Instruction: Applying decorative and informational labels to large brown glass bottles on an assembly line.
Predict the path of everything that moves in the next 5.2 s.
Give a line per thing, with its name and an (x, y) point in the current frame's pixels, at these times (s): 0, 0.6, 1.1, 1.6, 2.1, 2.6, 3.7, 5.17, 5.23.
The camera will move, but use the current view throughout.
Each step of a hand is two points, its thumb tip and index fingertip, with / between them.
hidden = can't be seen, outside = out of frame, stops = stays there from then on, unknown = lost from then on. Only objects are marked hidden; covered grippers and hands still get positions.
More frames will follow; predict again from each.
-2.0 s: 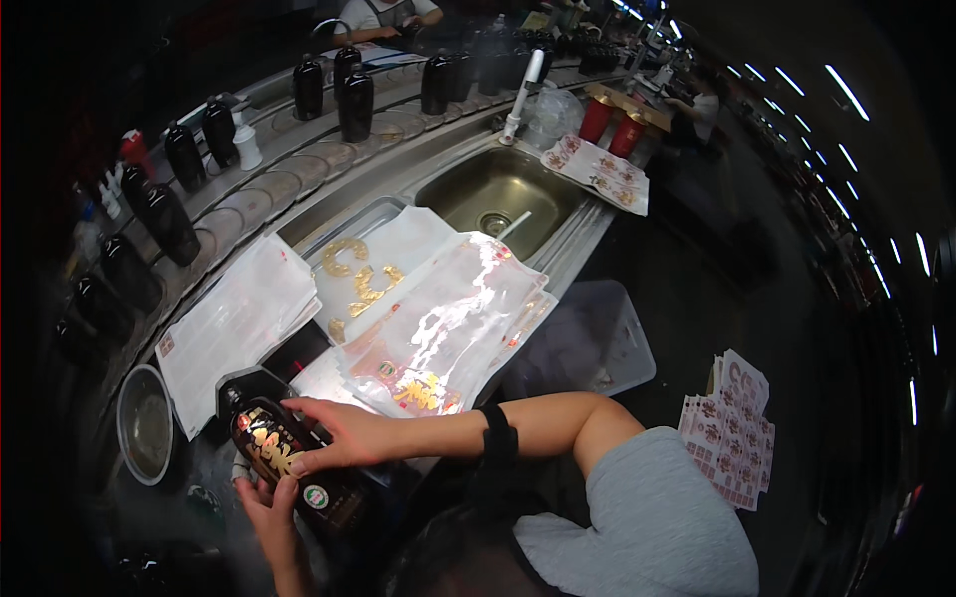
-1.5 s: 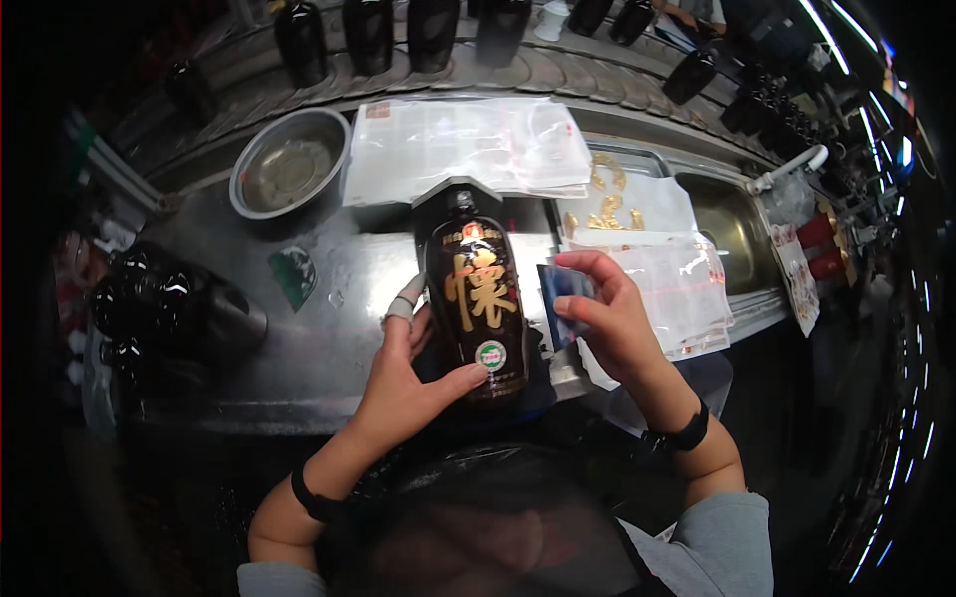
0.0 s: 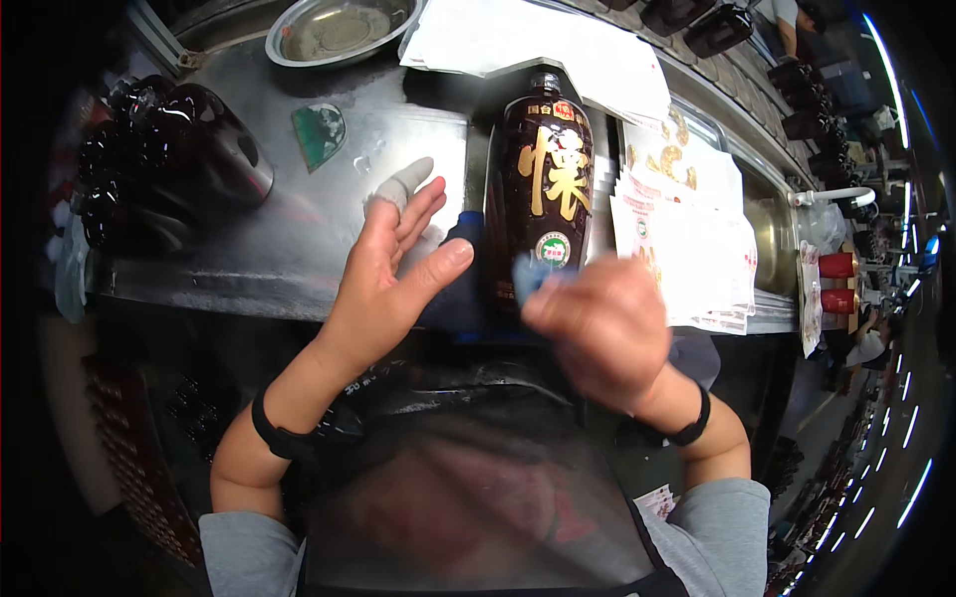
brown glass bottle with gold character label: (544, 191) (544, 191) (541, 195) (542, 196) (541, 194) (544, 196) (546, 193) (568, 175) (566, 174)
blue squeegee card: (541, 281) (506, 316) (598, 273) (635, 243) (618, 199) (620, 182) (609, 194) (604, 151) (606, 154)
left hand: (463, 247)/(427, 170) (447, 285)/(422, 199) (517, 277)/(474, 185) (519, 265)/(463, 171) (530, 191)/(492, 134) (532, 159)/(495, 114) (561, 112)/(536, 121) (548, 146)/(546, 106) (562, 149)/(558, 109)
right hand: (548, 323)/(542, 306) (487, 366)/(483, 357) (590, 269)/(609, 263) (622, 225)/(638, 223) (612, 179)/(627, 177) (614, 160)/(632, 145) (585, 130)/(592, 150) (600, 121)/(608, 117) (606, 128)/(614, 124)

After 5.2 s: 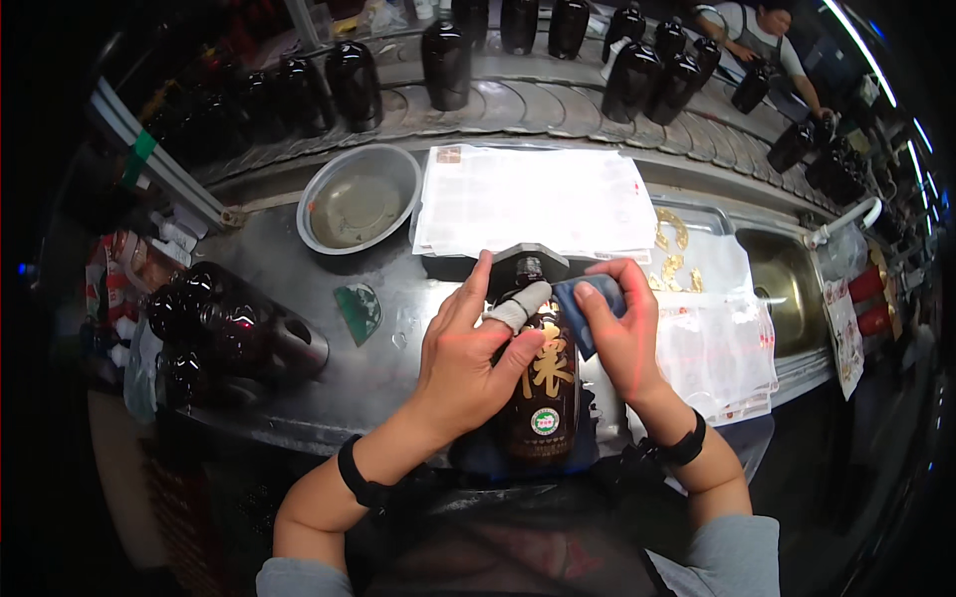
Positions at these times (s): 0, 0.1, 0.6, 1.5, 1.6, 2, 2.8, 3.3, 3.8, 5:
brown glass bottle with gold character label: (539, 367) (537, 367) (516, 367) (487, 365) (486, 363) (391, 305) (391, 305) (391, 305) (391, 305) (418, 298)
blue squeegee card: (587, 309) (592, 306) (584, 317) (538, 333) (542, 352) (510, 367) (442, 394) (416, 387) (433, 318) (453, 405)
left hand: (528, 333)/(525, 290) (540, 334)/(535, 292) (519, 350)/(518, 306) (493, 377)/(493, 333) (488, 381)/(488, 338) (400, 373)/(408, 339) (391, 339)/(407, 320) (369, 351)/(386, 330) (388, 355)/(403, 333) (461, 397)/(417, 296)
right hand: (578, 283)/(587, 273) (587, 283)/(596, 274) (575, 293)/(589, 282) (543, 345)/(533, 329) (550, 363)/(532, 350) (465, 312)/(435, 297) (462, 419)/(429, 402) (422, 422)/(399, 401) (438, 324)/(416, 302) (470, 426)/(452, 407)

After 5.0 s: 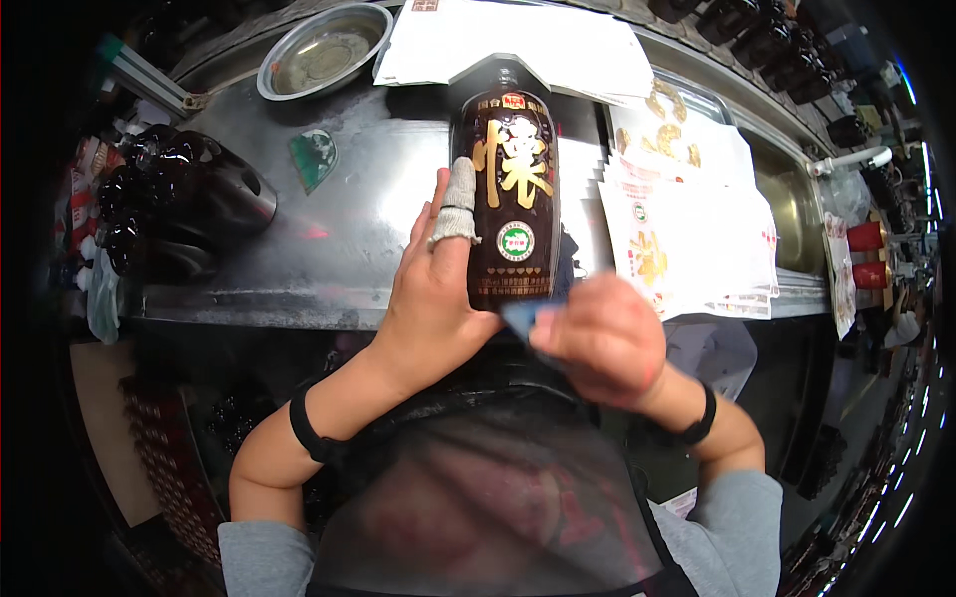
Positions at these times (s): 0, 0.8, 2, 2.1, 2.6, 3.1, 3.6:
brown glass bottle with gold character label: (511, 191) (540, 179) (562, 175) (563, 177) (532, 173) (500, 176) (486, 183)
blue squeegee card: (532, 318) (556, 185) (607, 220) (608, 222) (557, 200) (571, 138) (582, 115)
left hand: (513, 289)/(468, 166) (515, 305)/(469, 159) (523, 262)/(540, 202) (524, 270)/(540, 210) (488, 175)/(506, 135) (474, 155)/(485, 131) (459, 144)/(469, 137)
right hand: (546, 338)/(541, 329) (546, 161)/(570, 155) (605, 190)/(617, 192) (608, 193)/(619, 195) (538, 195)/(560, 169) (566, 114)/(579, 105) (564, 87)/(580, 81)

